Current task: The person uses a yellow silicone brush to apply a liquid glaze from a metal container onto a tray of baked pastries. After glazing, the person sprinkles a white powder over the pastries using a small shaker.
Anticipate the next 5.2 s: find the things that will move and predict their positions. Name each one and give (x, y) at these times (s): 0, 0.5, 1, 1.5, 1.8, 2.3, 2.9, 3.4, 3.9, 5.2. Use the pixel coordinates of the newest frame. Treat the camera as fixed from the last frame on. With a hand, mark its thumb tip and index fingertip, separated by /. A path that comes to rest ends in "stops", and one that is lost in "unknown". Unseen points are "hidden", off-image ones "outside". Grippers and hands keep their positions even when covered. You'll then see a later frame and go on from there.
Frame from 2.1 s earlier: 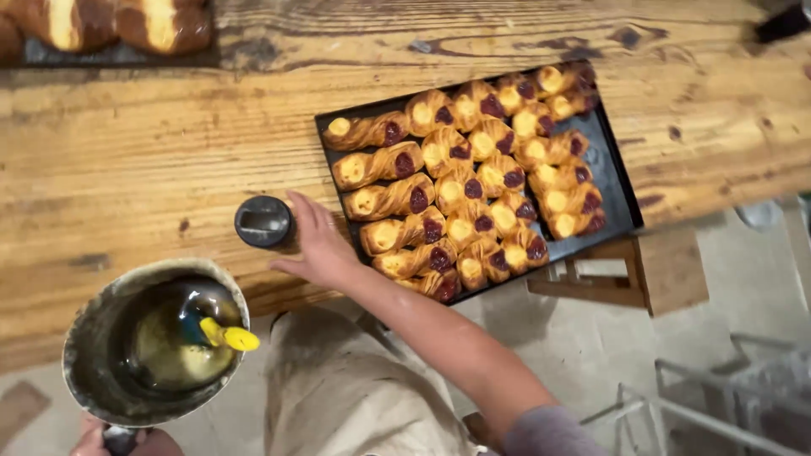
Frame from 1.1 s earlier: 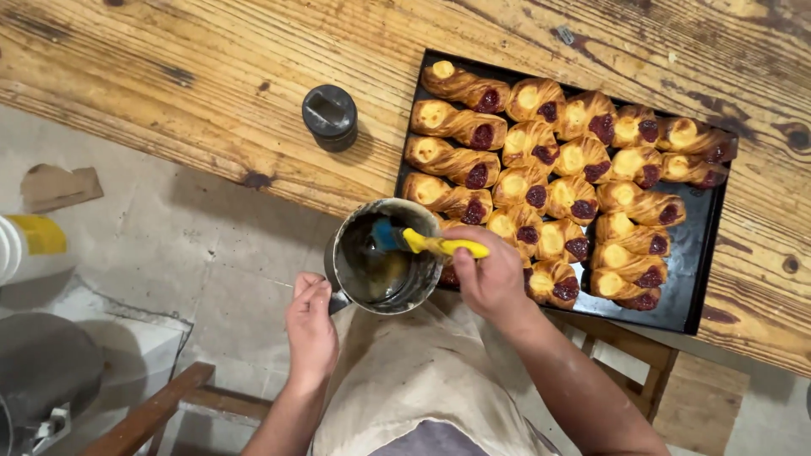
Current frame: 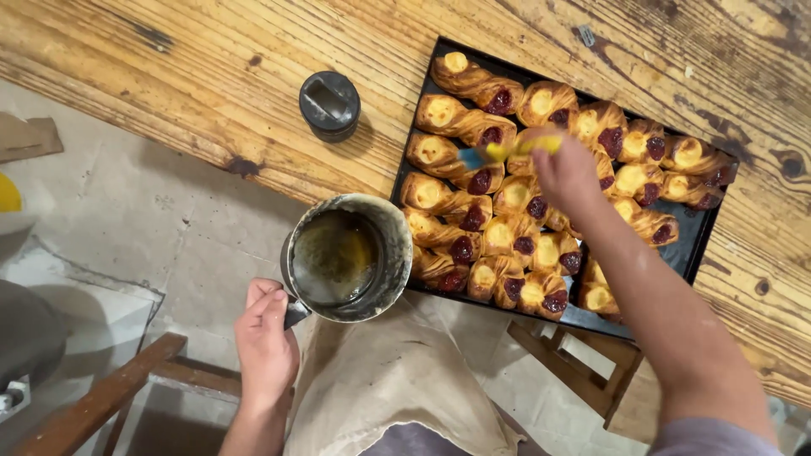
metal pot with handle: (347, 258) (337, 221) (341, 202) (337, 204) (339, 205) (343, 211) (424, 249) (447, 292) (430, 293) (409, 260)
yellow brush with blue bristles: (504, 151) (507, 115) (470, 224) (489, 129) (482, 165) (453, 222) (486, 243) (517, 284) (530, 256) (529, 201)
left hand: (279, 292)/(293, 320) (266, 255)/(278, 282) (269, 232)/(274, 260) (267, 235)/(274, 264) (270, 235)/(280, 263) (274, 239)/(278, 268) (358, 281)/(368, 298) (391, 332)/(405, 343) (379, 342)/(395, 349) (352, 305)/(369, 324)
right hand: (536, 145)/(520, 150) (542, 92)/(530, 100) (488, 220)/(472, 231) (502, 152)/(503, 155) (506, 162)/(491, 173) (471, 238)/(469, 234) (524, 235)/(508, 226) (563, 269)/(538, 262) (574, 237)/(559, 245) (558, 191)/(539, 202)

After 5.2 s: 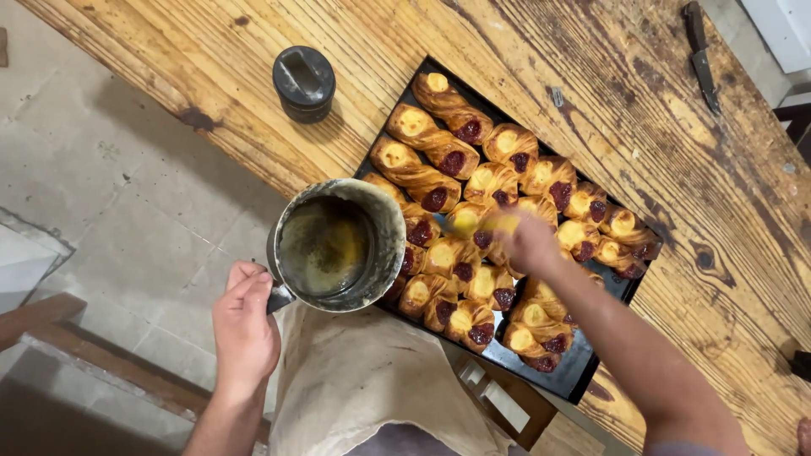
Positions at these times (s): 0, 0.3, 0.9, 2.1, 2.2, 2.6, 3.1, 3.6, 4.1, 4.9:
metal pot with handle: (337, 246) (341, 246) (337, 249) (321, 312) (304, 305) (255, 265) (260, 256) (234, 238) (252, 233) (260, 229)
yellow brush with blue bristles: (471, 224) (489, 179) (475, 184) (416, 298) (437, 293) (417, 305) (427, 330) (358, 289) (327, 291) (401, 228)
left hand: (264, 277)/(277, 301) (267, 277)/(275, 306) (262, 285)/(273, 313) (249, 342)/(266, 361) (228, 333)/(238, 354) (165, 281)/(169, 311) (170, 254)/(162, 282) (135, 238)/(135, 263) (169, 233)/(171, 253) (182, 234)/(175, 262)
right hand: (500, 220)/(481, 228) (506, 190)/(496, 187) (478, 202)/(487, 217) (471, 295)/(453, 282) (500, 301)/(485, 288) (456, 322)/(448, 311) (460, 355)/(457, 345) (392, 306)/(388, 295) (383, 326)/(380, 312) (453, 234)/(437, 225)

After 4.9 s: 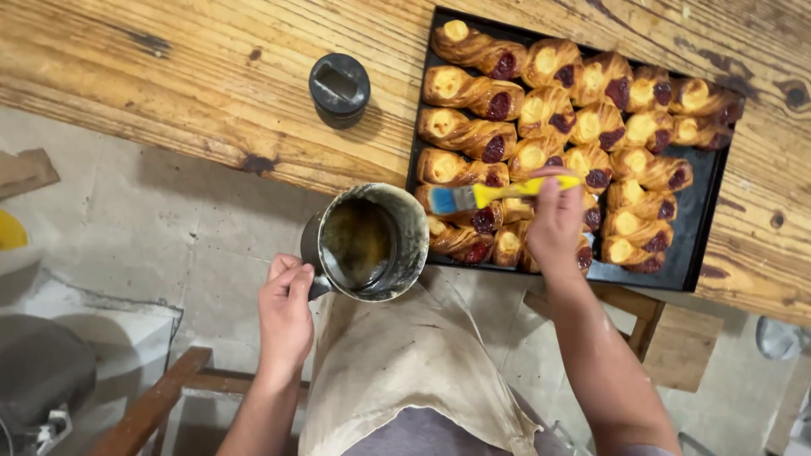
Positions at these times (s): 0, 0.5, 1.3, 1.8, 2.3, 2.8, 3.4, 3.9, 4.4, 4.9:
metal pot with handle: (367, 242) (358, 236) (370, 224) (377, 216) (387, 205) (381, 203) (372, 207) (365, 205) (390, 189) (406, 179)
yellow brush with blue bristles: (494, 193) (461, 125) (441, 147) (458, 69) (479, 38) (482, 68) (517, 31) (539, 78) (419, 161) (505, 68)
left hand: (310, 271)/(314, 296) (297, 276)/(311, 300) (319, 268)/(333, 289) (326, 260)/(338, 285) (336, 249)/(346, 272) (329, 247)/(340, 272) (320, 252)/(329, 280) (312, 250)/(328, 271) (339, 225)/(348, 249) (353, 211)/(359, 239)
right hand: (551, 180)/(529, 177) (487, 97)/(479, 104) (456, 155)/(451, 158) (467, 78)/(490, 96) outside (519, 29)/(506, 38) outside (605, 59)/(591, 58) (454, 136)/(441, 139) (569, 49)/(549, 48)

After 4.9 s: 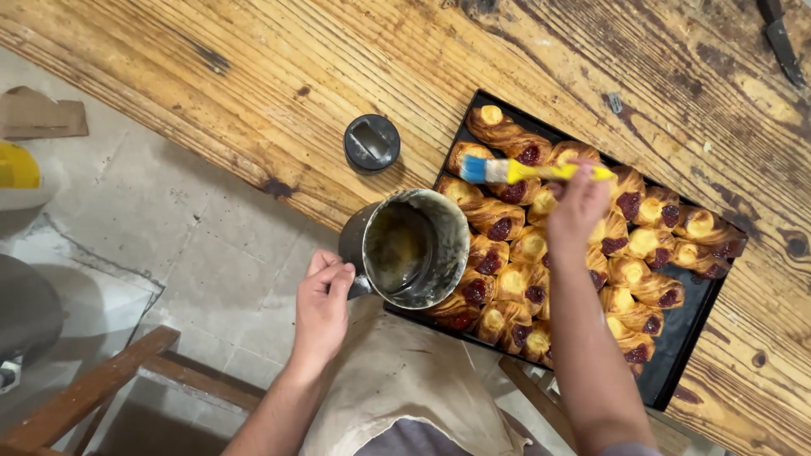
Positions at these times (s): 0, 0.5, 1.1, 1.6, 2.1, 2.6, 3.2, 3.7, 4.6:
metal pot with handle: (408, 250) (397, 259) (394, 255) (384, 241) (385, 245) (388, 254) (421, 279) (432, 274) (403, 295)
yellow brush with blue bristles: (525, 171) (542, 128) (557, 128) (515, 163) (595, 144) (597, 207) (458, 285) (579, 232) (539, 317)
left hand: (350, 268)/(349, 295) (334, 280)/(333, 308) (327, 274)/(331, 297) (313, 263)/(313, 290) (312, 265)/(313, 294) (315, 271)/(318, 300) (358, 281)/(353, 305) (367, 276)/(359, 300) (332, 296)/(333, 319)
right hand: (586, 173)/(569, 166) (594, 126)/(581, 124) (604, 121)/(587, 124) (518, 173)/(516, 171) (650, 139)/(632, 142) (658, 231)/(644, 224) (498, 288)/(486, 280) (628, 258)/(611, 245) (584, 346)/(572, 340)

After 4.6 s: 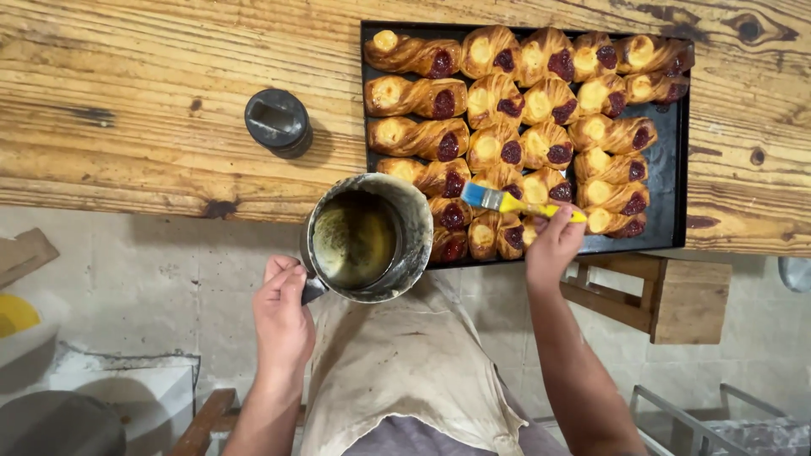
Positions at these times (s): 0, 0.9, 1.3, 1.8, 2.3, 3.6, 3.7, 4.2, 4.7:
metal pot with handle: (367, 238) (428, 257) (483, 240) (483, 260) (467, 255) (461, 271) (467, 275) (498, 279) (515, 278)
yellow brush with blue bristles: (516, 204) (467, 254) (591, 177) (552, 133) (524, 175) (541, 239) (536, 241) (588, 255) (569, 251)
left hand: (300, 270)/(310, 289) (368, 275)/(371, 303) (432, 273)/(442, 294) (439, 308)/(454, 326) (425, 306)/(443, 326) (421, 330)/(436, 350) (428, 333)/(443, 353) (458, 323)/(470, 341) (473, 317)/(482, 341)
right hand: (568, 210)/(555, 210) (499, 249)/(486, 237) (671, 151)/(637, 152) (587, 98)/(573, 104) (542, 146)/(531, 155) (571, 220)/(556, 218) (563, 223)/(549, 224) (659, 235)/(642, 237) (615, 229)/(589, 229)

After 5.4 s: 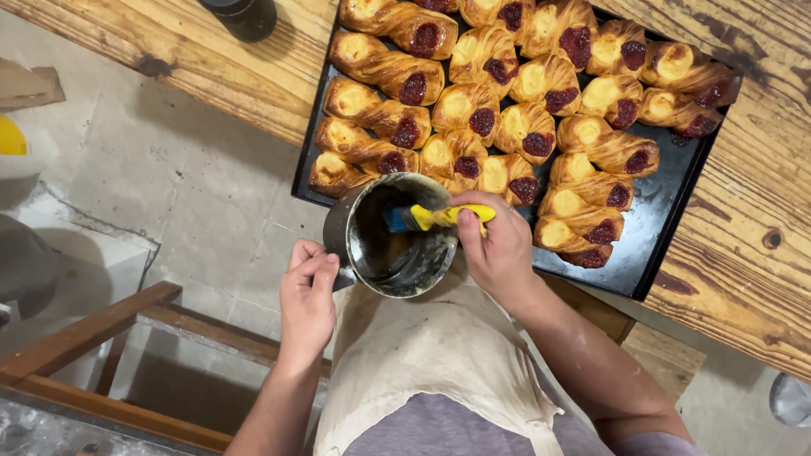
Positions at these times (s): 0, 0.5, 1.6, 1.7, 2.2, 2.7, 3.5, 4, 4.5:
metal pot with handle: (394, 234) (375, 230) (338, 212) (336, 208) (333, 192) (337, 185) (384, 153) (379, 127) (369, 106)
yellow brush with blue bristles: (432, 218) (519, 224) (498, 177) (474, 162) (515, 135) (539, 189) (483, 113) (458, 92) (527, 120)
left hand: (332, 258)/(331, 288) (310, 259)/(317, 286) (273, 254)/(287, 277) (276, 251)/(289, 274) (268, 236)/(281, 256) (271, 220)/(282, 243) (323, 170)/(323, 199) (314, 140)/(314, 168) (294, 120)/(296, 149)
right hand: (467, 209)/(453, 203) (605, 226)/(580, 216) (542, 163)/(531, 163) (521, 148)/(506, 148) (570, 121)/(558, 121) (617, 193)/(595, 189) (571, 100)/(543, 95) (532, 75)/(509, 70) (577, 117)/(562, 115)

